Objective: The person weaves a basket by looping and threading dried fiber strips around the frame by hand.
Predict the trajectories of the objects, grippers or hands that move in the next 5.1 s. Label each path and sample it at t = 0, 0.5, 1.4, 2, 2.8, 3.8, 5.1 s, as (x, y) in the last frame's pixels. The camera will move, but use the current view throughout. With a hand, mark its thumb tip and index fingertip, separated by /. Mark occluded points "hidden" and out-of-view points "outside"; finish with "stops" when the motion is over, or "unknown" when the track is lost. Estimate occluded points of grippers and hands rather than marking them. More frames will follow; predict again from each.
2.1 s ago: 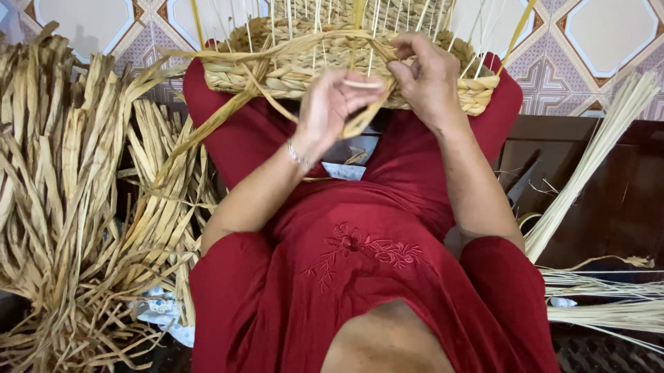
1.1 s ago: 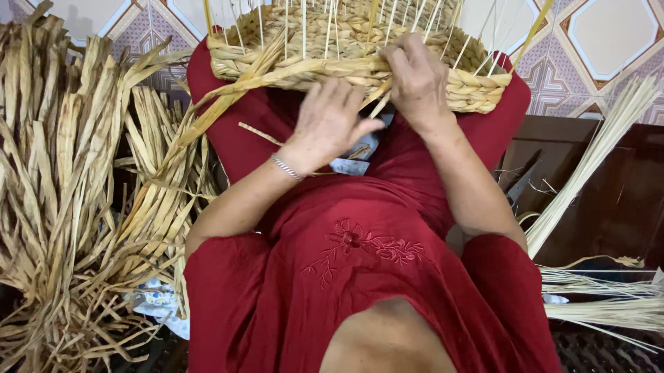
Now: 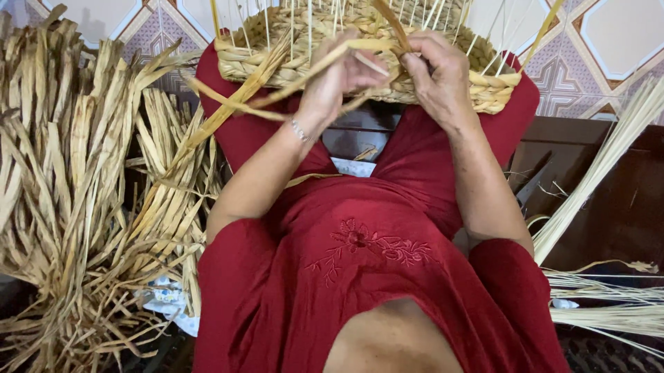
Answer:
narrow dried fiber strip: (306, 79) (332, 135) (237, 142) hidden hidden hidden hidden
long dried fiber strip: (386, 15) (267, 68) (343, 71) outside (329, 68) (305, 75) (276, 131)
left hand: (357, 41)/(371, 52) (351, 66)/(357, 39) (320, 66)/(322, 62) (367, 37)/(373, 21) (324, 65)/(316, 48) (284, 75)/(282, 67) (353, 99)/(345, 96)
right hand: (410, 55)/(398, 50) (388, 70)/(389, 64) (367, 85)/(368, 68) (382, 51)/(385, 65) (365, 48)/(371, 47) (350, 71)/(350, 65) (355, 59)/(350, 49)

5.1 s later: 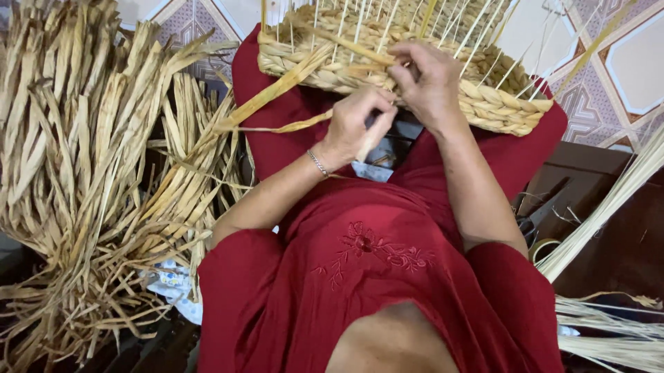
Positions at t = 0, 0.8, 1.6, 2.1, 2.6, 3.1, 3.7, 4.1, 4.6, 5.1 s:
long dried fiber strip: (306, 123) (354, 90) (253, 141) (267, 137) hidden hidden (342, 81) (297, 65) (257, 75) (266, 75)
wide dried fiber strip: (259, 99) (259, 99) (272, 66) (294, 47) (237, 49) (268, 71) (330, 104) (262, 115) (281, 22) (341, 8)
left hand: (388, 102)/(381, 98) (342, 61)/(326, 57) (387, 69)/(382, 55) (373, 93)/(372, 65) (333, 41)/(333, 30) (382, 30)/(374, 27) (334, 61)/(326, 48) (352, 104)/(345, 90) (329, 50)/(336, 34) (358, 22)/(359, 17)
right hand: (394, 62)/(392, 50) (400, 57)/(404, 54) (392, 82)/(399, 77) (398, 44)/(423, 7) (379, 62)/(379, 52) (394, 54)/(393, 52) (376, 50)/(380, 55) (381, 40)/(369, 23) (369, 61)/(370, 53) (380, 51)/(378, 50)

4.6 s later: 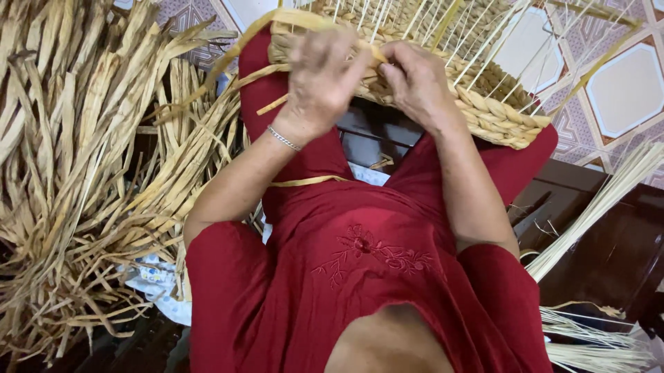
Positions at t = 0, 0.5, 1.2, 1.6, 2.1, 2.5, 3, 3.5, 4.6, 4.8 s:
woven fiber basket: (410, 57) (412, 54) (422, 55) (419, 54) (469, 56) (480, 60) (474, 59) (474, 58) stops
long dried fiber strip: (268, 70) (275, 71) (335, 103) (414, 127) (414, 127) (414, 127) (400, 126) (298, 121) (360, 28) hidden
wide dried fiber strip: (296, 19) (355, 9) (348, 46) (339, 37) (395, 71) (389, 70) (370, 75) (344, 73) (302, 102) (374, 102)
left hand: (345, 51)/(354, 36) (372, 25)/(373, 20) (329, 49)/(316, 41) (322, 33)/(291, 30) (365, 69)/(346, 70) (366, 68)/(341, 63) (341, 83)/(329, 82) (377, 93)/(377, 87) (388, 116)/(404, 102) (362, 85)/(375, 57)
right hand: (380, 65)/(382, 57) (390, 55)/(388, 54) (414, 69)/(404, 57) (554, 110)/(606, 97) (618, 70)/(657, 52) (450, 74)/(455, 53) (435, 52)/(440, 57) (429, 71)/(421, 57) (412, 61)/(413, 55) (412, 72)/(408, 70)

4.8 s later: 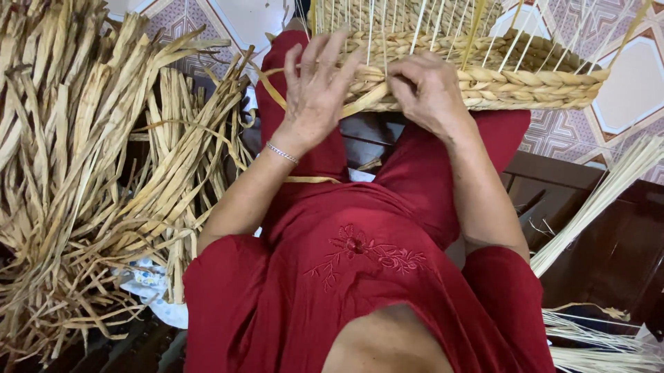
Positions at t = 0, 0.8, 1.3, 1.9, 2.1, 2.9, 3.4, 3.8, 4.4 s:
woven fiber basket: (448, 56) (445, 57) (444, 56) (449, 59) (449, 59) (444, 54) (443, 55) (441, 55) (416, 54)
wide dried fiber strip: (358, 104) (343, 80) (319, 68) (338, 137) (342, 134) (344, 50) (304, 40) hidden hidden
left hand: (345, 87)/(355, 60) (326, 83)/(323, 75) (385, 43)/(381, 27) (338, 86)/(329, 47) (347, 101)/(334, 84) (350, 111)/(361, 100) (332, 66)/(346, 66) (326, 80)/(314, 55) (232, 71)/(223, 71)
right hand: (393, 74)/(389, 72) (380, 78)/(372, 62) (385, 74)/(386, 69) (378, 76)/(373, 76) (378, 64)/(383, 51) (374, 73)/(371, 67) (369, 72)/(367, 64) (356, 83)/(350, 74) (369, 68)/(371, 64)

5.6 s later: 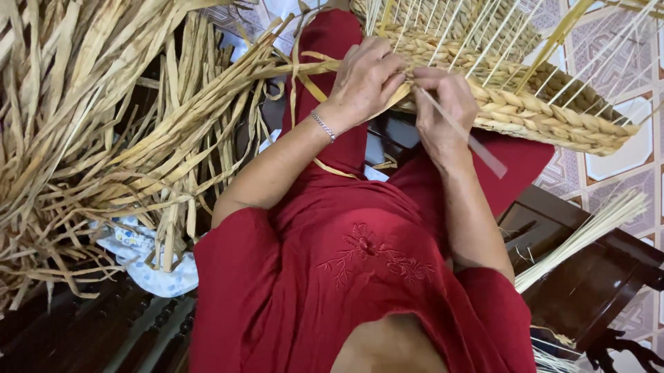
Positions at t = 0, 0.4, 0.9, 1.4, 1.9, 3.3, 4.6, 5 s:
thick dried fiber strip: (306, 68) (323, 70) (346, 33) (341, 20) (342, 113) (313, 28) (391, 18) (380, 17)
left hand: (403, 78)/(401, 62) (381, 117)/(374, 92) (335, 22)/(321, 4) (399, 41)/(400, 35) (377, 60)/(378, 23) (271, 3)/outside (376, 49)/(383, 35) (369, 52)/(372, 45)
right hand: (417, 85)/(422, 85) (417, 56)/(424, 39) (397, 75)/(396, 67) (414, 69)/(412, 66) (397, 72)/(399, 71) (403, 59)/(412, 42) (401, 54)/(400, 49) (383, 58)/(386, 59)

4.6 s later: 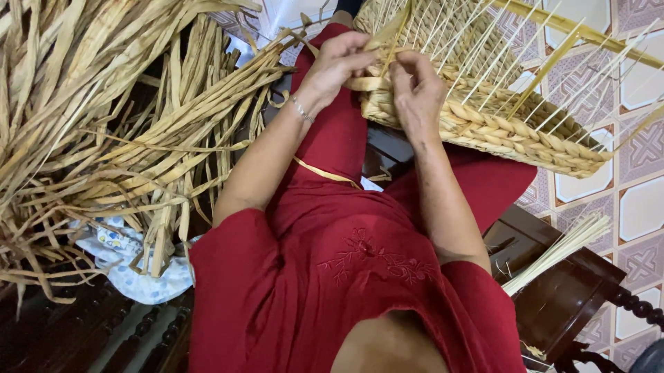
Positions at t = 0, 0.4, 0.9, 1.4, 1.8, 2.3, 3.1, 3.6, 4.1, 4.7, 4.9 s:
woven fiber basket: (477, 88) (474, 90) (470, 92) (465, 89) (471, 87) (469, 70) (490, 69) (501, 79) (489, 74) (487, 76) (480, 74)
thick dried fiber strip: (389, 31) (378, 30) (319, 79) (311, 44) (265, 45) (358, 2) (417, 132) (434, 153) (435, 154) (411, 177) (401, 175)
left hand: (373, 60)/(379, 47) (366, 62)/(368, 56) (262, 50)/(267, 53) (348, 99)/(333, 68) (350, 48)/(338, 49) (344, 72)/(345, 60) (411, 72)/(390, 14) (495, 128)/(507, 121) (559, 105)/(557, 105) (487, 97)/(489, 88) (476, 113)/(477, 105)
right hand: (398, 64)/(397, 59) (380, 67)/(383, 68) (382, 62)/(385, 67) (381, 63)/(392, 49) (379, 68)/(382, 52) (475, 34)/(476, 19) (579, 132)/(602, 116) (568, 131)/(580, 127) (566, 137)/(571, 133) (547, 124)/(547, 124) (544, 121)/(543, 123)

